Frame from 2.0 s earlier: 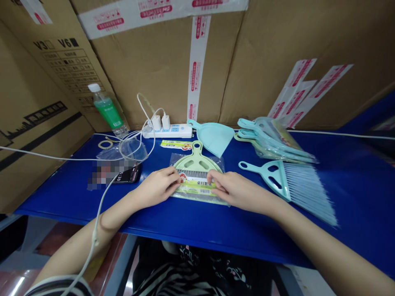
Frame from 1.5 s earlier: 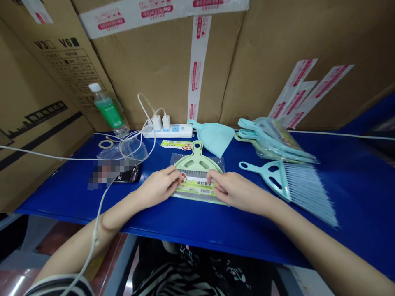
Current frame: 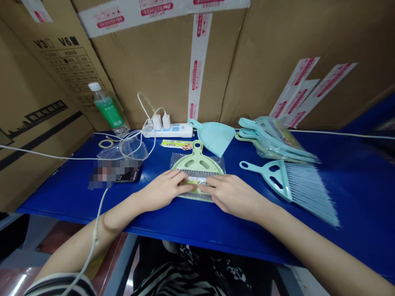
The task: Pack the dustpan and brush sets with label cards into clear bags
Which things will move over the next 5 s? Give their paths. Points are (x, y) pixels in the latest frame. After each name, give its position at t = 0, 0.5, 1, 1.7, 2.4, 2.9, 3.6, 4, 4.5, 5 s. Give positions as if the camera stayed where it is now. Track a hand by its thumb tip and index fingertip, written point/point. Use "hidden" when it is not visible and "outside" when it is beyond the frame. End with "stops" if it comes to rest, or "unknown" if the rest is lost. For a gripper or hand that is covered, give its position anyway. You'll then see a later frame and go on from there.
left hand: (181, 186)/(196, 186) (176, 184)/(187, 187) (168, 178)/(174, 186) (165, 177)/(169, 185) (170, 178)/(171, 183) (177, 186)/(187, 185) (172, 184)/(181, 186) (162, 178)/(173, 187) (164, 177)/(168, 185) (163, 179)/(168, 186)
right hand: (212, 193)/(201, 192) (216, 189)/(209, 195) (226, 186)/(228, 198) (222, 183)/(223, 191) (221, 186)/(220, 191) (213, 192)/(199, 191) (222, 189)/(205, 192) (231, 185)/(222, 194) (226, 183)/(230, 193) (222, 183)/(226, 194)

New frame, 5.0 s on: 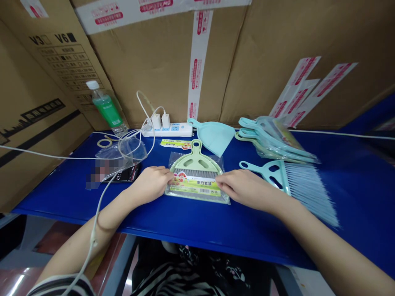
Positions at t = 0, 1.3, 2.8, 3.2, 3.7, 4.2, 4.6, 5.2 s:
left hand: (163, 179)/(167, 186) (164, 178)/(169, 179) (162, 179)/(175, 168) stops
right hand: (222, 183)/(226, 194) (222, 179)/(215, 185) (221, 179)/(207, 169) (222, 179)/(211, 172) (221, 179)/(211, 171) (222, 177)/(212, 172) (222, 177)/(211, 171) (216, 179)/(204, 180)

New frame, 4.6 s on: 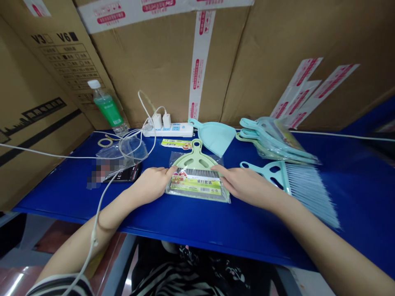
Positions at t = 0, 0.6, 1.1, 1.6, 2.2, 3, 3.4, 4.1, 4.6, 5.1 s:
left hand: (163, 178)/(174, 171) (162, 178)/(174, 170) (164, 178)/(173, 172) (180, 190)/(194, 188) (174, 188)/(187, 187) (172, 185)/(180, 187) (172, 185)/(181, 185) (173, 186)/(189, 184) stops
right hand: (223, 177)/(212, 172) (218, 180)/(205, 181) (212, 191)/(195, 191) (212, 191)/(194, 189) (213, 188)/(202, 190) (217, 186)/(214, 194) (219, 184)/(217, 192) (219, 186)/(210, 192) (227, 181)/(221, 190) (215, 186)/(204, 188)

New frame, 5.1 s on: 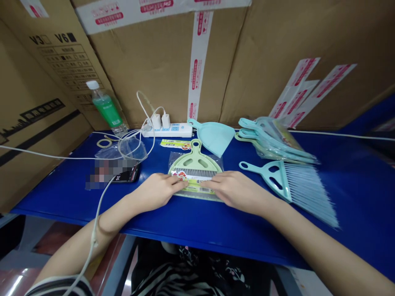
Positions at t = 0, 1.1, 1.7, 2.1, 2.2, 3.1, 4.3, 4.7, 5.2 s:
left hand: (173, 187)/(186, 185) (166, 181)/(172, 185) (169, 183)/(175, 182) (172, 186)/(188, 183) (172, 186)/(189, 184) (172, 187)/(188, 185) (170, 185)/(185, 181) (170, 185)/(181, 184) (169, 185)/(178, 185)
right hand: (214, 186)/(203, 189) (226, 181)/(225, 192) (215, 186)/(211, 191) (213, 188)/(194, 186) stops

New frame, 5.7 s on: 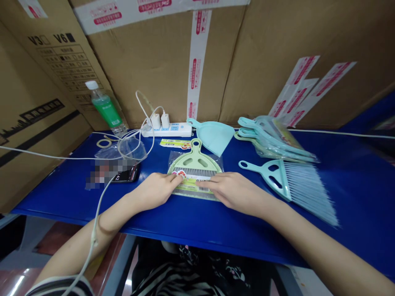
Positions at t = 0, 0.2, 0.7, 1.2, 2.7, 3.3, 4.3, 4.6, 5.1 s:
left hand: (168, 185)/(179, 184) (169, 185)/(178, 184) (173, 188)/(189, 184) (171, 185)/(186, 184) (162, 180)/(167, 182) (162, 180)/(166, 182) (164, 180)/(167, 183) stops
right hand: (214, 189)/(194, 186) (215, 187)/(198, 188) (212, 188)/(194, 188) (218, 188)/(199, 190) (221, 180)/(223, 189) (223, 187)/(223, 189) stops

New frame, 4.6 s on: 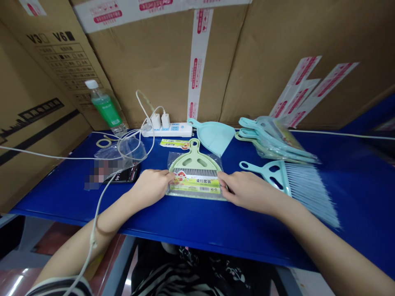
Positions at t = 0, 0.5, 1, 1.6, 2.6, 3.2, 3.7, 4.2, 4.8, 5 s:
green dustpan and brush set in a clear bag with label card: (195, 172) (195, 172) (195, 171) (195, 171) (191, 169) (222, 146) hidden hidden (275, 126) (274, 124)
left hand: (163, 181)/(168, 183) (163, 181)/(169, 184) (163, 181)/(169, 184) (163, 181)/(169, 184) (171, 204)/(181, 206) (178, 195)/(191, 192) (177, 195)/(188, 194) stops
right hand: (224, 186)/(225, 191) (224, 186)/(226, 191) (224, 186)/(226, 192) (219, 183)/(224, 189) (202, 175)/(203, 172) (239, 141)/(228, 135) unknown

